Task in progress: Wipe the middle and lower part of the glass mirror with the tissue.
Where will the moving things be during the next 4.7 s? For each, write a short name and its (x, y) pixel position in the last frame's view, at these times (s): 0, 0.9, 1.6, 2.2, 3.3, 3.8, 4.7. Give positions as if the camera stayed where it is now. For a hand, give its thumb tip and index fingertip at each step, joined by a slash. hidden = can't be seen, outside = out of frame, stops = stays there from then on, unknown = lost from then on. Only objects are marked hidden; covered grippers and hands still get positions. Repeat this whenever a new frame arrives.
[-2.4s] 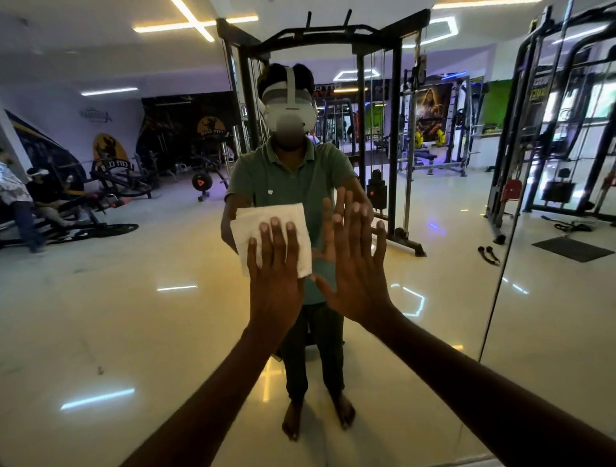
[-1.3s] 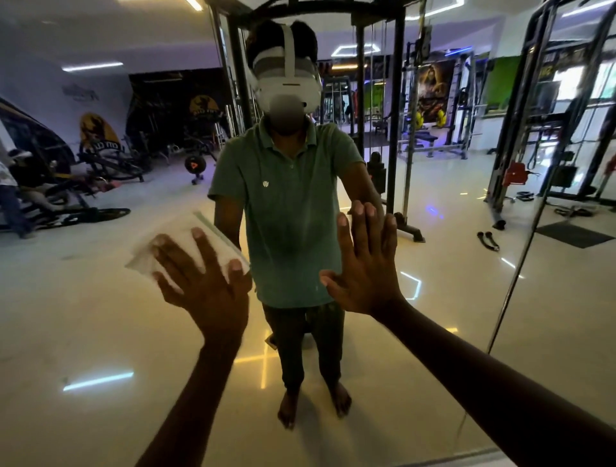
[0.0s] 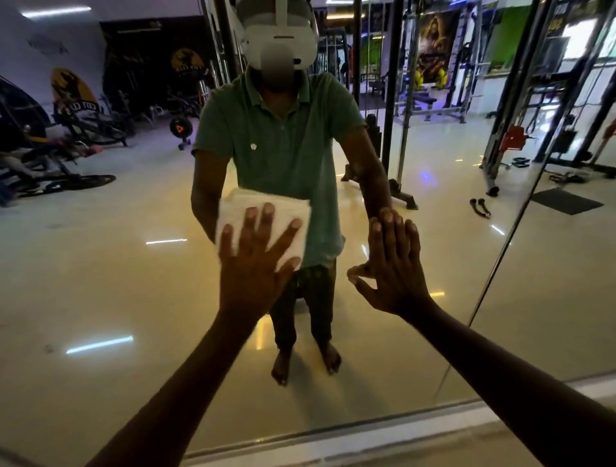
folded white tissue: (264, 231) (312, 260) (342, 254) (336, 230) (449, 111) (446, 97) (521, 84)
left hand: (289, 255)/(279, 218) (347, 278)/(332, 244) (361, 276)/(370, 246) (359, 254)/(357, 221) (479, 146)/(477, 91) (471, 105)/(465, 48) (579, 103)/(574, 35)
right hand: (348, 266)/(379, 218) (357, 275)/(392, 230) (384, 280)/(424, 235) (392, 280)/(424, 235) (475, 207)/(529, 152) (497, 198)/(539, 148) (499, 199)/(543, 148)

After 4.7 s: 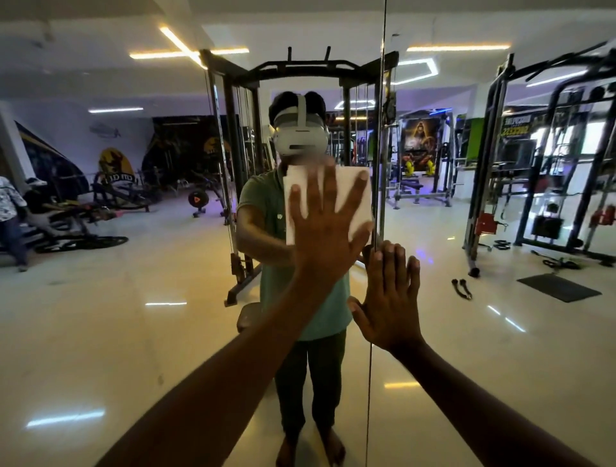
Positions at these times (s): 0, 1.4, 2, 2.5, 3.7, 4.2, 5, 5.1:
folded white tissue: (327, 205) (309, 289) (296, 330) (324, 340) (504, 170) (491, 181) (496, 206) (442, 213)
left hand: (373, 221)/(357, 174) (341, 306)/(332, 269) (322, 341)/(317, 309) (356, 353)/(343, 319) (552, 172)/(539, 131) (529, 180)/(518, 142) (515, 220)/(526, 181) (464, 216)/(451, 180)
right hand: (350, 293)/(381, 251) (372, 327)/(396, 285) (378, 323)/(394, 286) (378, 358)/(395, 323) (531, 229)/(563, 184) (531, 228)/(563, 184) (574, 234)/(604, 186) (567, 235)/(603, 188)

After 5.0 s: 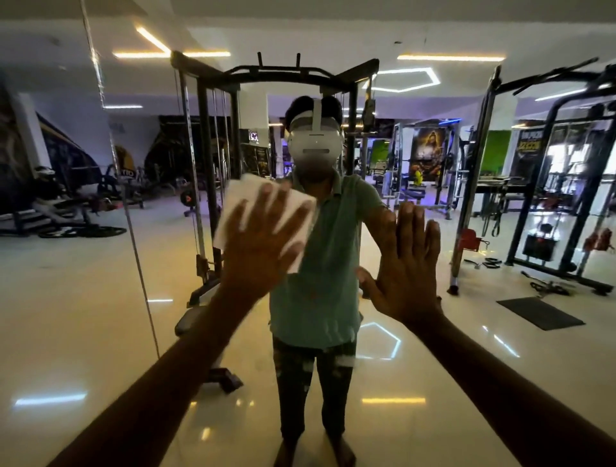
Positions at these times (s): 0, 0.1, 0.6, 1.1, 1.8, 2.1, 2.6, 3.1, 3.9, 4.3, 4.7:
folded white tissue: (265, 223) (184, 227) (246, 217) (236, 198) (212, 212) (301, 202) (324, 225) (303, 215) (288, 176) (237, 223) (271, 191)
left hand: (296, 240)/(294, 199) (224, 232)/(202, 193) (282, 229)/(270, 188) (275, 203)/(251, 164) (238, 192)/(202, 169) (332, 221)/(333, 178) (358, 244)/(357, 200) (345, 229)/(333, 184) (331, 190)/(320, 144) (275, 237)/(263, 195) (306, 206)/(303, 161)
right hand: (357, 259)/(395, 210) (358, 260)/(394, 212) (358, 259)/(394, 214) (358, 259)/(395, 213) (357, 259)/(393, 214) (359, 257)/(395, 214) (357, 258)/(396, 215) (354, 260)/(395, 215) (339, 249)/(370, 205) (338, 248)/(370, 205) (341, 248)/(375, 205)

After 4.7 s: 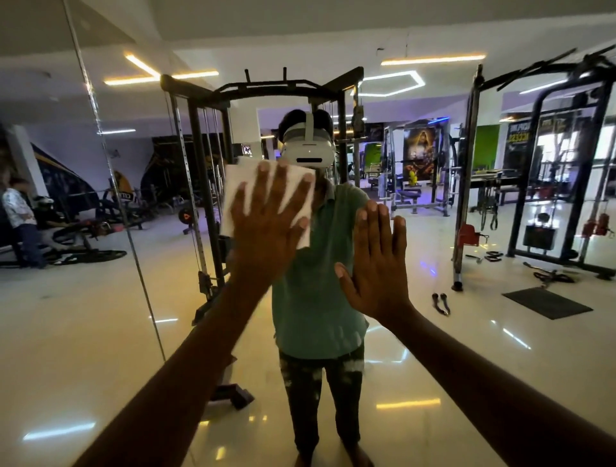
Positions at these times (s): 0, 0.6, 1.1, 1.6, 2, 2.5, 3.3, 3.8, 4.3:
folded white tissue: (268, 205) (239, 210) (239, 234) (205, 230) (242, 232) (178, 238) (171, 229) (208, 227) (250, 239)
left hand: (302, 217)/(296, 174) (272, 224)/(262, 184) (277, 244)/(262, 207) (243, 231)/(215, 198) (280, 239)/(260, 202) (215, 239)/(189, 207) (208, 231)/(183, 195) (246, 237)/(230, 199) (285, 255)/(279, 214)
right hand: (339, 254)/(369, 210) (338, 255)/(368, 210) (338, 256)/(368, 211) (337, 255)/(367, 211) (338, 255)/(368, 211) (263, 275)/(299, 229) (328, 275)/(350, 230) (350, 276)/(385, 228) (352, 275)/(385, 229)

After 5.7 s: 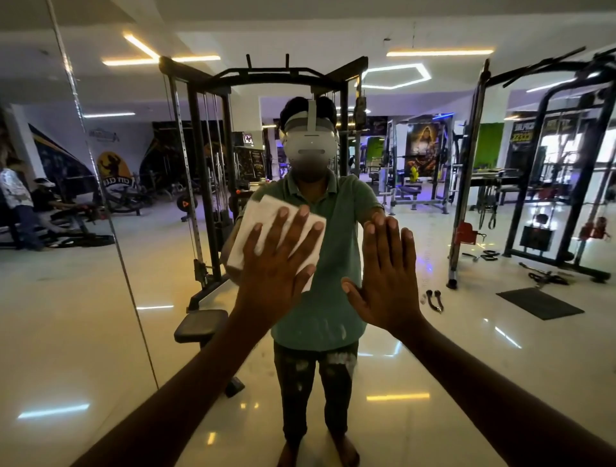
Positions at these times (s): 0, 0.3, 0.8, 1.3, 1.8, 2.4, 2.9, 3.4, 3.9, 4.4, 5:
folded white tissue: (276, 241) (281, 238) (283, 202) (274, 192) (278, 174) (291, 181) (182, 219) (167, 225) (196, 220) (159, 259) (222, 326)
left hand: (309, 262)/(307, 222) (314, 256)/(312, 216) (322, 215)/(308, 172) (313, 203)/(295, 160) (323, 184)/(303, 139) (338, 191)/(319, 145) (215, 204)/(175, 180) (196, 213)/(159, 191) (238, 213)/(194, 187) (192, 245)/(152, 225) (253, 319)/(222, 299)
right hand: (345, 271)/(375, 224) (344, 270)/(374, 224) (343, 270)/(373, 223) (345, 270)/(374, 225) (344, 272)/(373, 226) (345, 270)/(373, 225) (320, 272)/(355, 231) (319, 272)/(354, 231) (320, 272)/(354, 232) (334, 317)/(363, 276) (342, 346)/(368, 307)

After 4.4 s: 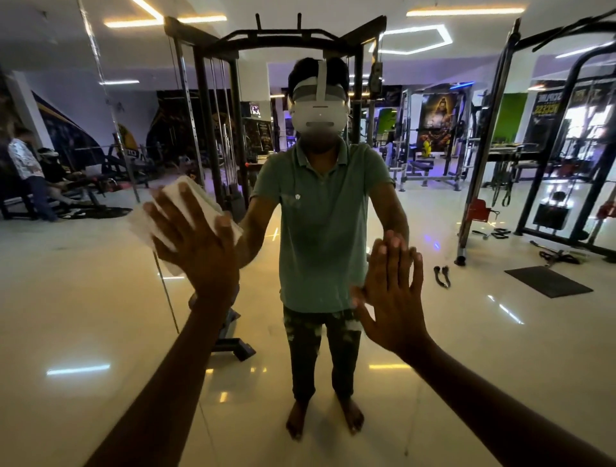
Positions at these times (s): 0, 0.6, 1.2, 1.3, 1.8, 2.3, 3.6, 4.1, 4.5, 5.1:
folded white tissue: (183, 224) (244, 292) (224, 312) (271, 312) (309, 305) (302, 312) (351, 170) (279, 177) (213, 180) (235, 184)
left hand: (215, 211)/(175, 189) (274, 286)/(243, 266) (248, 300)/(210, 288) (301, 302)/(263, 288) (341, 299)/(302, 285) (330, 302)/(288, 293) (397, 188)/(378, 138) (317, 178)/(281, 141) (250, 177)/(208, 142) (290, 187)/(240, 149)
right hand: (354, 285)/(385, 246) (359, 314)/(388, 277) (359, 316)/(388, 278) (359, 317)/(390, 278) (398, 336)/(428, 299) (394, 336)/(425, 300) (389, 213)/(435, 164) (383, 205)/(434, 159) (380, 205)/(432, 161) (378, 207)/(432, 162)

